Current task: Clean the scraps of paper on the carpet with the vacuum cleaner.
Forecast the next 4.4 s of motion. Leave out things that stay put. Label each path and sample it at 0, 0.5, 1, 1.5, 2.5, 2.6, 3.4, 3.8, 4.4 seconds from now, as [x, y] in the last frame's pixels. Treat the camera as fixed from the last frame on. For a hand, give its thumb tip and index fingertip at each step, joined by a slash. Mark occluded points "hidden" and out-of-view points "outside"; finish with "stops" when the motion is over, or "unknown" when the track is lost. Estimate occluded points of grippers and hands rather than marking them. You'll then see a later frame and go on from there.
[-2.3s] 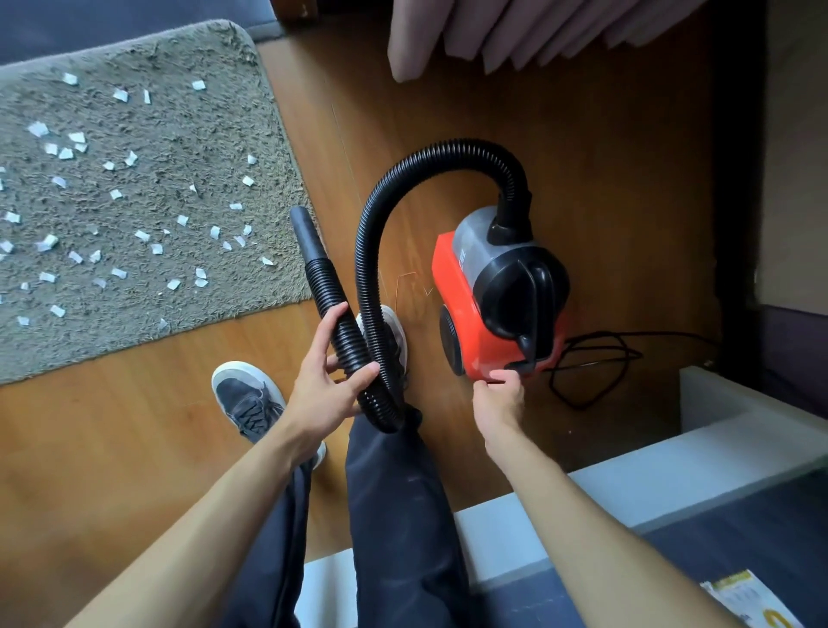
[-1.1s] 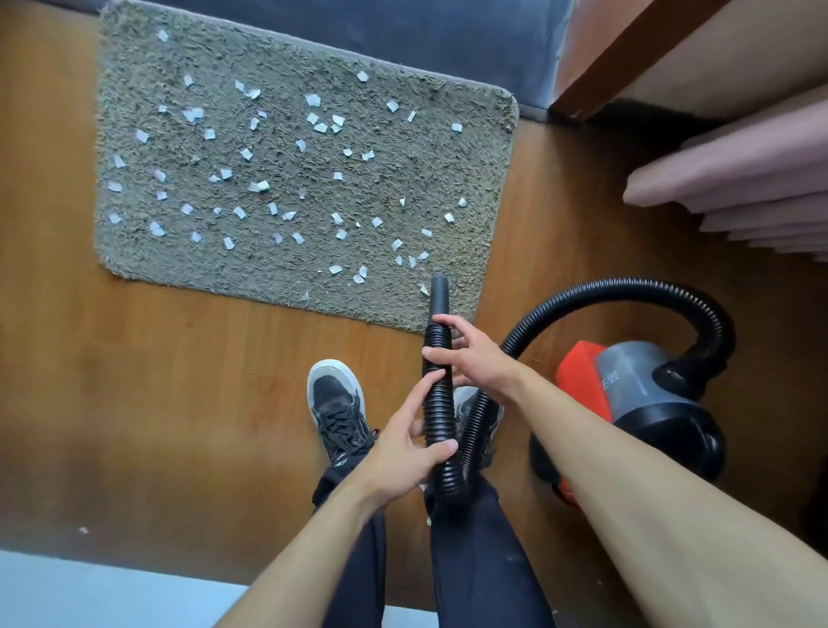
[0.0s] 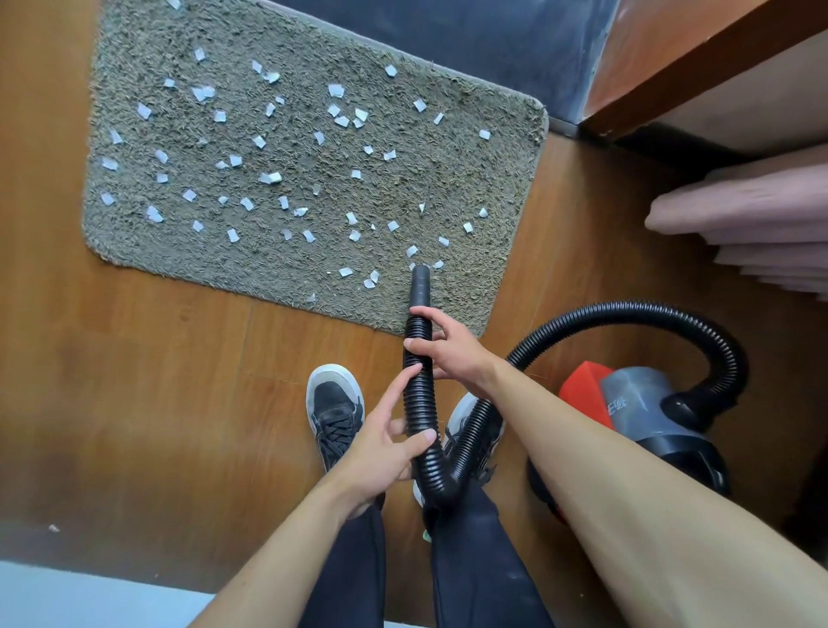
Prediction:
black ribbed vacuum hose with nozzle: [419, 395] [416, 393] [414, 382] [409, 372] [411, 379] [413, 380] [445, 340] [464, 328] [442, 359]
left hand: [438, 432]/[428, 363] [431, 429]/[420, 360] [427, 415]/[418, 349] [422, 403]/[411, 337] [422, 408]/[419, 337] [423, 408]/[420, 339] [456, 360]/[461, 296] [477, 349]/[484, 286] [456, 381]/[457, 316]
right hand: [406, 345]/[407, 311] [404, 342]/[406, 309] [402, 330]/[404, 297] [397, 320]/[400, 288] [409, 322]/[414, 292] [409, 324]/[413, 296] [444, 286]/[449, 258] [466, 275]/[470, 246] [439, 306]/[444, 279]

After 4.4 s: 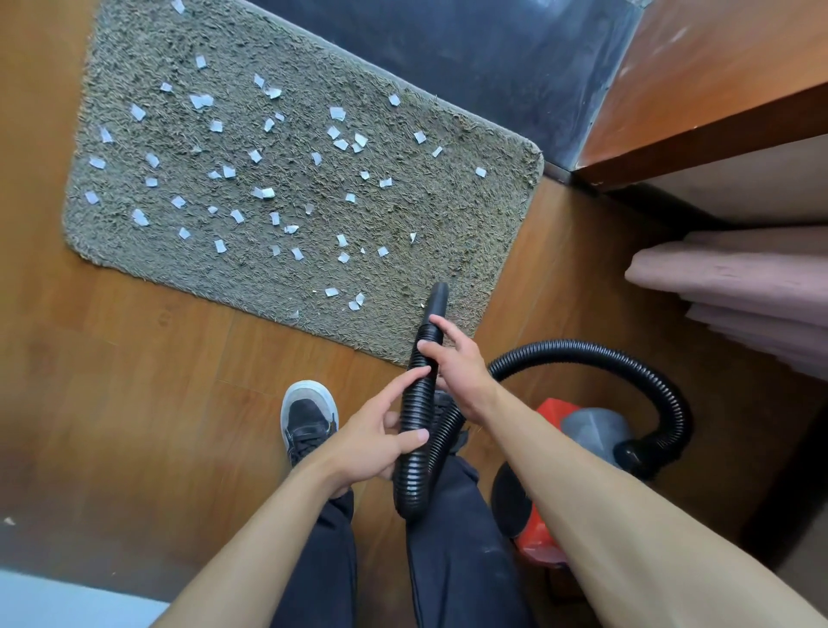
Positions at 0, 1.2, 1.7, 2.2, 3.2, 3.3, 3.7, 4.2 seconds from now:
black ribbed vacuum hose with nozzle: [417, 401] [391, 356] [426, 305] [440, 291] [452, 287] [444, 285] [420, 262] [386, 248]
left hand: [427, 429]/[434, 365] [399, 385]/[399, 320] [434, 324]/[441, 264] [448, 307]/[456, 250] [463, 300]/[470, 241] [454, 300]/[459, 240] [428, 278]/[431, 214] [385, 267]/[387, 203]
right hand: [419, 344]/[427, 316] [388, 301]/[393, 267] [430, 247]/[438, 215] [446, 235]/[453, 203] [457, 231]/[462, 200] [443, 229]/[446, 197] [417, 205]/[421, 175] [384, 193]/[390, 162]

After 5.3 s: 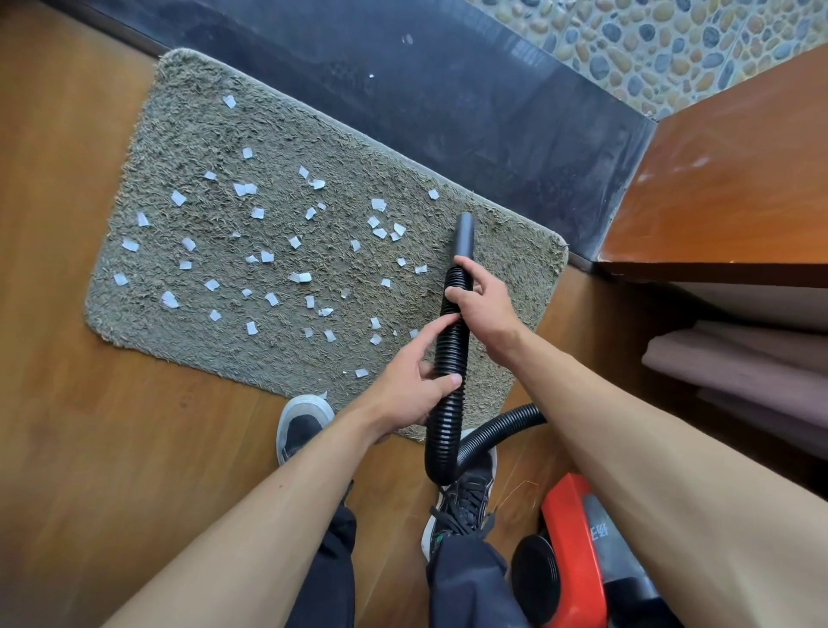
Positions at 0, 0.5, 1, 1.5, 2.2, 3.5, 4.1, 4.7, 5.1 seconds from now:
black ribbed vacuum hose with nozzle: [452, 350] [432, 329] [434, 329] [405, 341] [399, 351] [388, 365] [372, 346] [396, 366] [375, 343]
left hand: [457, 376]/[461, 313] [439, 358]/[437, 294] [439, 354]/[437, 289] [411, 369]/[404, 304] [401, 379]/[400, 314] [392, 396]/[390, 327] [377, 376]/[369, 309] [403, 396]/[401, 330] [379, 375]/[372, 308]
right hand: [450, 292]/[454, 257] [422, 276]/[420, 241] [426, 272]/[424, 238] [392, 286]/[390, 251] [392, 293]/[393, 261] [384, 308]/[382, 276] [361, 290]/[359, 255] [391, 308]/[390, 274] [366, 288]/[367, 251]

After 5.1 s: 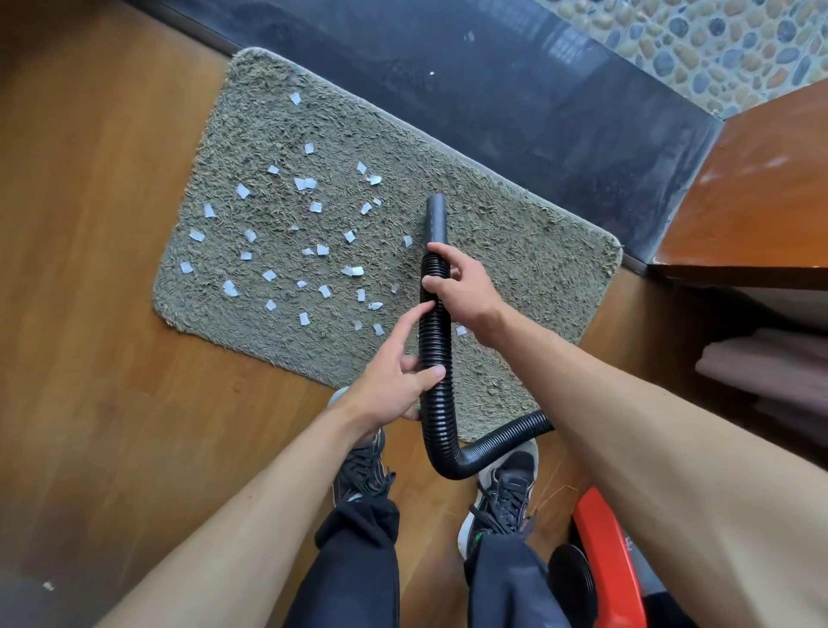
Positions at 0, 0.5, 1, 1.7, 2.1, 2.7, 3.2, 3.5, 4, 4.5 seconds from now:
black ribbed vacuum hose with nozzle: [435, 337] [470, 386] [444, 395] [456, 397] [460, 429] [469, 451] [446, 486] [425, 473] [456, 482] [470, 504]
left hand: [442, 368]/[436, 302] [480, 416]/[484, 347] [456, 427]/[450, 358] [469, 429]/[463, 361] [478, 460]/[472, 393] [484, 485]/[479, 417] [461, 525]/[451, 451] [441, 510]/[428, 439] [471, 520]/[462, 446] [488, 545]/[482, 467]
right hand: [427, 283]/[427, 247] [471, 330]/[473, 297] [435, 339]/[433, 302] [449, 340]/[443, 304] [452, 369]/[446, 334] [463, 390]/[461, 354] [436, 422]/[434, 384] [414, 411]/[410, 372] [449, 418]/[448, 382] [465, 441]/[464, 406]

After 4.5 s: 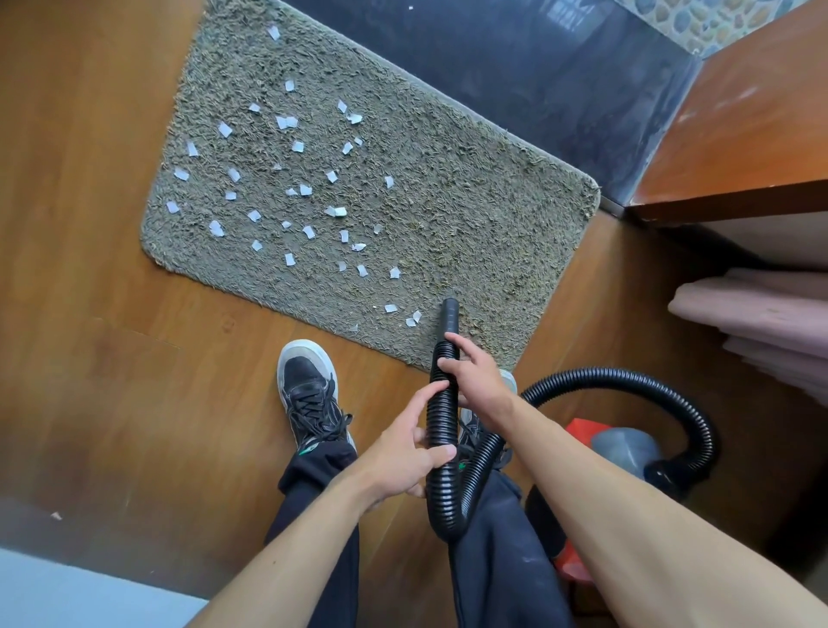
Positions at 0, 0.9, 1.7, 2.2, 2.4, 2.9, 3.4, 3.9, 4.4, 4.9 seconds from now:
black ribbed vacuum hose with nozzle: [442, 416] [399, 437] [382, 436] [388, 405] [387, 392] [357, 391] [342, 382] [352, 364] [351, 357] [348, 343]
left hand: [456, 443]/[452, 378] [413, 472]/[398, 403] [398, 470]/[379, 403] [400, 438]/[389, 371] [395, 423]/[385, 357] [366, 420]/[349, 356] [353, 409]/[334, 347] [360, 393]/[344, 329] [357, 385]/[344, 321] [354, 372]/[341, 307]
right hand: [441, 364]/[441, 335] [388, 385]/[383, 351] [369, 387]/[363, 356] [383, 352]/[381, 321] [380, 341]/[375, 309] [346, 340]/[340, 309] [325, 335]/[321, 303] [337, 316]/[333, 284] [339, 311]/[336, 277] [335, 295]/[334, 261]

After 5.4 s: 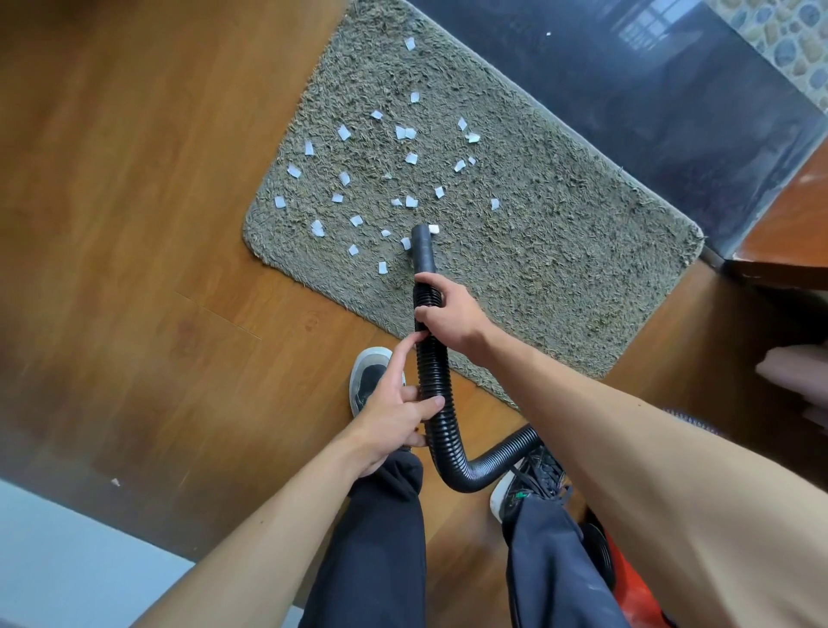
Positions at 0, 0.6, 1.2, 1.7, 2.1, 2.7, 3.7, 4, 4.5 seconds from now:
black ribbed vacuum hose with nozzle: [433, 366] [475, 340] [467, 329] [461, 311] [479, 283] [461, 270] [470, 262] [469, 250] [469, 286]
left hand: [446, 397]/[436, 332] [482, 372]/[482, 306] [475, 359]/[471, 292] [468, 343]/[465, 276] [484, 315]/[484, 248] [465, 302]/[464, 235] [476, 296]/[475, 227] [473, 280]/[471, 211] [474, 320]/[474, 250]
right hand: [417, 314]/[412, 279] [472, 289]/[470, 253] [461, 279]/[455, 244] [452, 261]/[451, 226] [471, 234]/[471, 201] [454, 218]/[452, 184] [463, 211]/[460, 177] [467, 196]/[461, 161] [464, 235]/[461, 203]

